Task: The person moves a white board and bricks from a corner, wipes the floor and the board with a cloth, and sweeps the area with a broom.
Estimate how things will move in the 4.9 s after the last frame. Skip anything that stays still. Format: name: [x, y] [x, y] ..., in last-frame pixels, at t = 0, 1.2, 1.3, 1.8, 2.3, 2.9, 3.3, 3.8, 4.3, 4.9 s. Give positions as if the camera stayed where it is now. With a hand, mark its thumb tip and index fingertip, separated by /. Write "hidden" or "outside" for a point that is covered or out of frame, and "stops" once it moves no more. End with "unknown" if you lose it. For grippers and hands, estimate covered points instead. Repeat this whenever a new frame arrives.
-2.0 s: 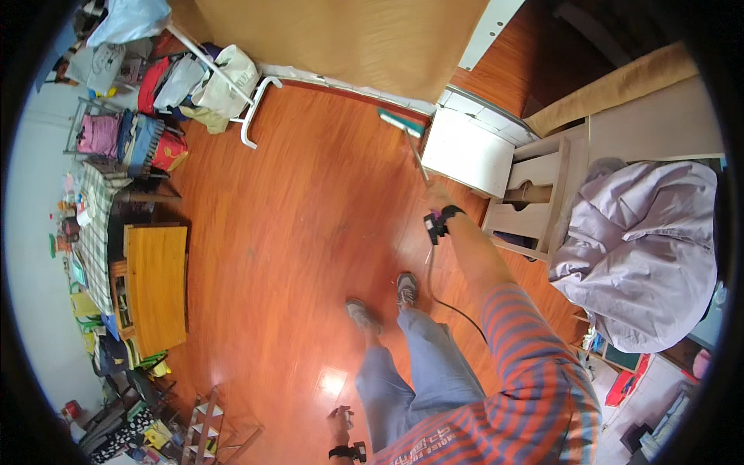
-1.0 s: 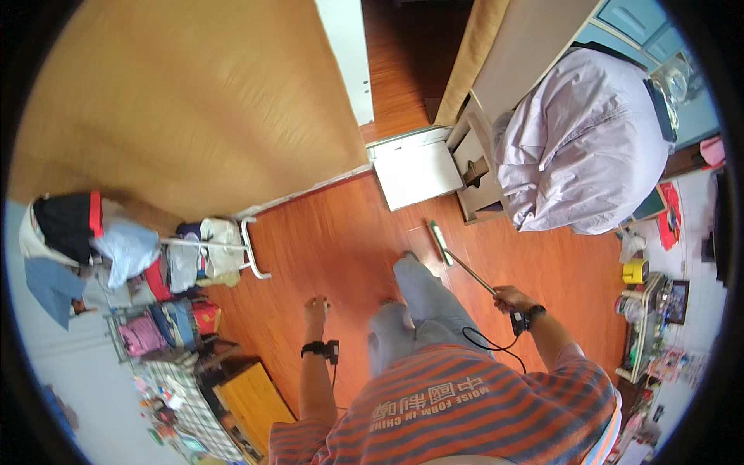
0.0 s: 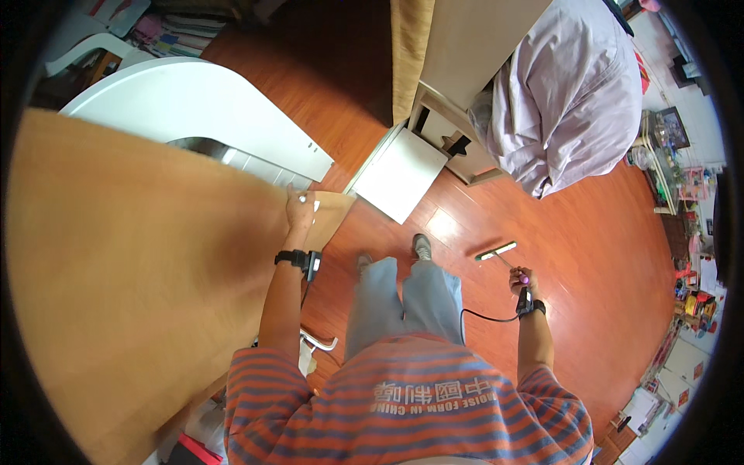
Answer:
broom with green head: [496, 252] [425, 126] [438, 144] [507, 260] [514, 246] [491, 234] [527, 238] [523, 201] [512, 195] [512, 195]
crumpled white cloth: [314, 205] [319, 248] [328, 232] [414, 130] hidden hidden hidden [383, 250] [356, 234] [361, 211]
tan curtain: [145, 267] [144, 266] [143, 275] [314, 196] stops
left hand: [312, 191]/[289, 184] [318, 230]/[321, 232] [325, 217]/[330, 217] [422, 132]/[416, 124] [439, 104]/[436, 97] [509, 157]/[508, 152] [510, 168]/[511, 166] [383, 240]/[380, 243] [362, 218]/[357, 221] [360, 195]/[361, 199]
right hand: [518, 266]/[519, 269] [509, 292]/[509, 298] [511, 324]/[509, 330] [526, 367]/[523, 374] [558, 328]/[556, 336] [562, 323]/[559, 330] [568, 277]/[566, 272] [575, 178]/[574, 178] [500, 199]/[494, 201] [423, 192]/[415, 193]

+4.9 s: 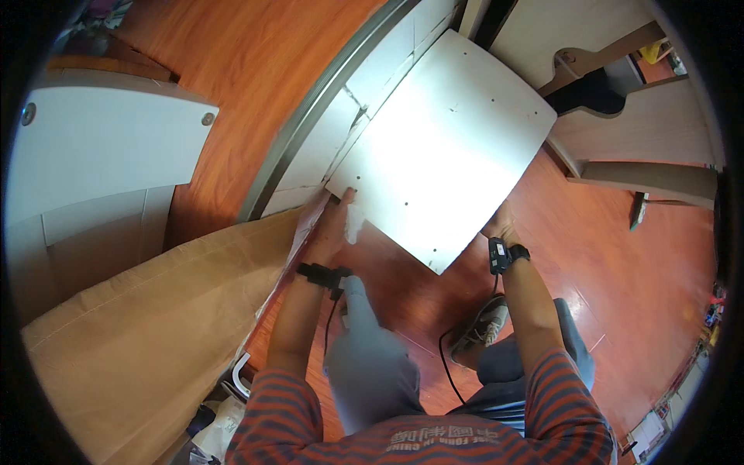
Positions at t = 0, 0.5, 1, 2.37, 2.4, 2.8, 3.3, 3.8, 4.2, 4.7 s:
white board: [442, 151] [446, 151] [466, 237] [494, 285] stops
light orange brick: hidden hidden [417, 201] [417, 201] [417, 201] [418, 204] [392, 230] [384, 237] [398, 237] [398, 237]
crumpled white cloth: [353, 224] [351, 212] [354, 285] [399, 273] [396, 270] [416, 244] [394, 269] [382, 281] [372, 263] [420, 153]
left hand: [351, 189]/[354, 196] [344, 179]/[349, 198] [363, 260]/[371, 260] [405, 254]/[401, 260] [405, 245]/[403, 254] [416, 215]/[415, 226] [392, 239]/[395, 248] [386, 247]/[389, 255] [387, 237]/[385, 234] [430, 129]/[415, 107]
right hand: [491, 184]/[472, 182] [533, 152]/[511, 152] [537, 265]/[528, 249] [540, 274]/[544, 265] [532, 258]/[536, 249] [416, 194]/[419, 176] [392, 218]/[393, 197] [388, 219]/[390, 197] [533, 120]/[546, 119] [519, 131]/[521, 130]

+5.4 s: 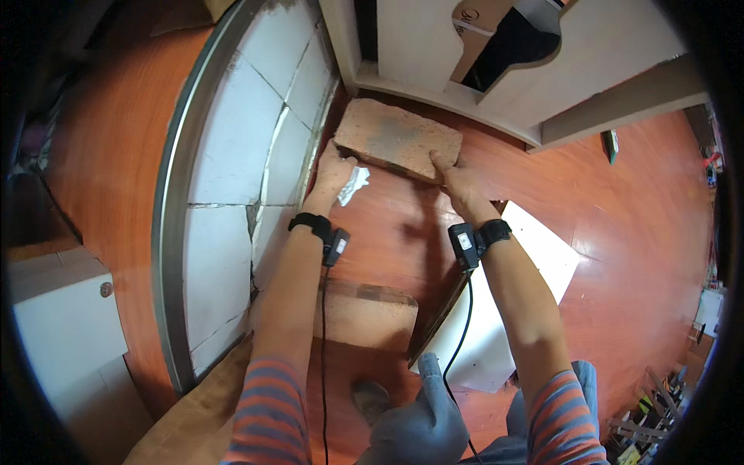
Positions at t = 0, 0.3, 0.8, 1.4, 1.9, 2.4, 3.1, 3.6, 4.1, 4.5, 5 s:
white board: [488, 308] [488, 308] [488, 308] [488, 308] [488, 308] [488, 308] [488, 308] [506, 297] [526, 291] [422, 241] [403, 224]
crumpled white cloth: [353, 184] [346, 191] [354, 195] [346, 266] [331, 347] [328, 343] [312, 356] [441, 333] [450, 347] [337, 313] [356, 394]
left hand: [358, 159]/[349, 138] [348, 167]/[342, 146] [352, 168]/[342, 145] [335, 212]/[321, 185] [317, 318]/[311, 305] [320, 311]/[320, 299] [314, 319]/[318, 321] [454, 313]/[439, 298] [463, 321]/[451, 311] [345, 273]/[338, 265] [354, 343]/[337, 332]
right hand: [440, 152]/[446, 149] [432, 156]/[442, 151] [435, 154]/[443, 149] [437, 175]/[442, 175] [398, 307]/[405, 286] [401, 306]/[409, 289] [415, 295]/[436, 271] [549, 308]/[534, 305] [575, 313]/[562, 306] [524, 251]/[511, 244] [479, 234]/[466, 230]

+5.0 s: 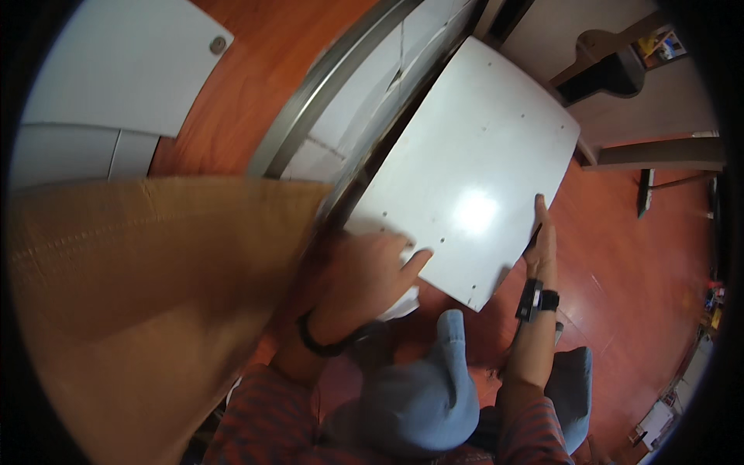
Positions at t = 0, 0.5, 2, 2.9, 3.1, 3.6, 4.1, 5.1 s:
white board: [471, 174] [448, 175] [455, 166] [446, 165] [437, 164] [431, 157] [442, 164] [422, 171]
crumpled white cloth: [401, 303] [377, 286] [321, 269] [336, 260] [328, 263] [341, 262] [358, 268] [336, 260]
left hand: [424, 243]/[406, 230] [381, 245]/[381, 260] [335, 220]/[334, 228] [325, 218]/[341, 214] [318, 223]/[334, 222] [339, 222]/[350, 228] [356, 229]/[365, 230] [343, 226]/[345, 223]
right hand: [537, 199]/[520, 199] [525, 200]/[510, 194] [517, 195]/[492, 181] [467, 237]/[445, 228] [461, 238]/[437, 230] [447, 238]/[439, 231] [498, 221]/[482, 206] [473, 235]/[446, 228]

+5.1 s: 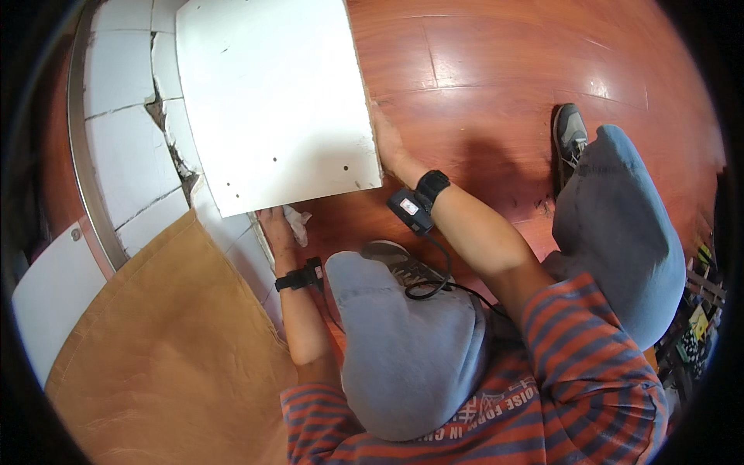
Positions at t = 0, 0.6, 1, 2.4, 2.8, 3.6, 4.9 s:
white board: [273, 99] [276, 110] [319, 71] [290, 76] [272, 77] [261, 73] [259, 77]
crumpled white cloth: [298, 223] [355, 211] [383, 184] [303, 218] [282, 226] [228, 307] [356, 87]
left hand: [276, 195]/[279, 190] [346, 184]/[355, 185] [358, 162]/[359, 156] [256, 203]/[269, 179] [241, 207]/[265, 180] [203, 229]/[226, 236] [312, 64]/[342, 38]
right hand: [374, 97]/[350, 113] [385, 78]/[367, 86] [391, 68]/[375, 70] [335, 29]/[347, 24] outside/[364, 4] [328, 25]/outside [332, 17]/outside

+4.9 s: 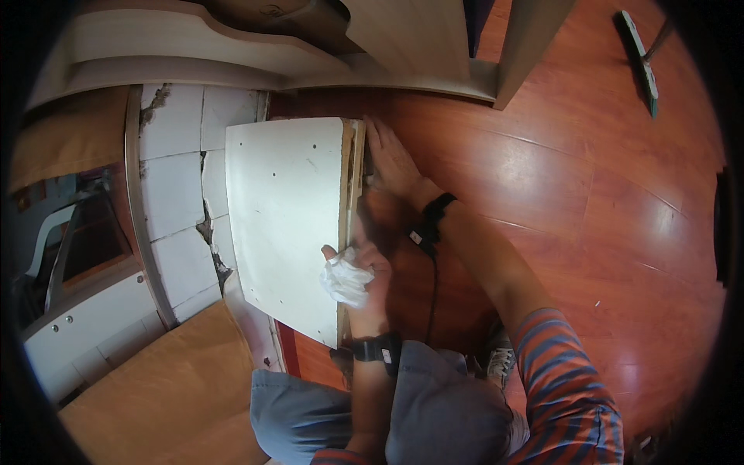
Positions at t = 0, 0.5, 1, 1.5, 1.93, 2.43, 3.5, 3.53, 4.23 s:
left hand: [322, 247]/[359, 219] [321, 248]/[357, 221] [323, 250]/[356, 223] [323, 252]/[356, 224] [319, 254]/[351, 227] [322, 254]/[352, 227] [325, 250]/[357, 224] [325, 250]/[358, 224] [338, 249]/[359, 225]
right hand: [370, 170]/[372, 118] [372, 179]/[373, 129] [371, 178]/[372, 122] [364, 170]/[369, 119] [362, 184]/[372, 134] [372, 177]/[374, 122] [373, 178]/[379, 124] [373, 178]/[380, 124] [373, 183]/[385, 131]

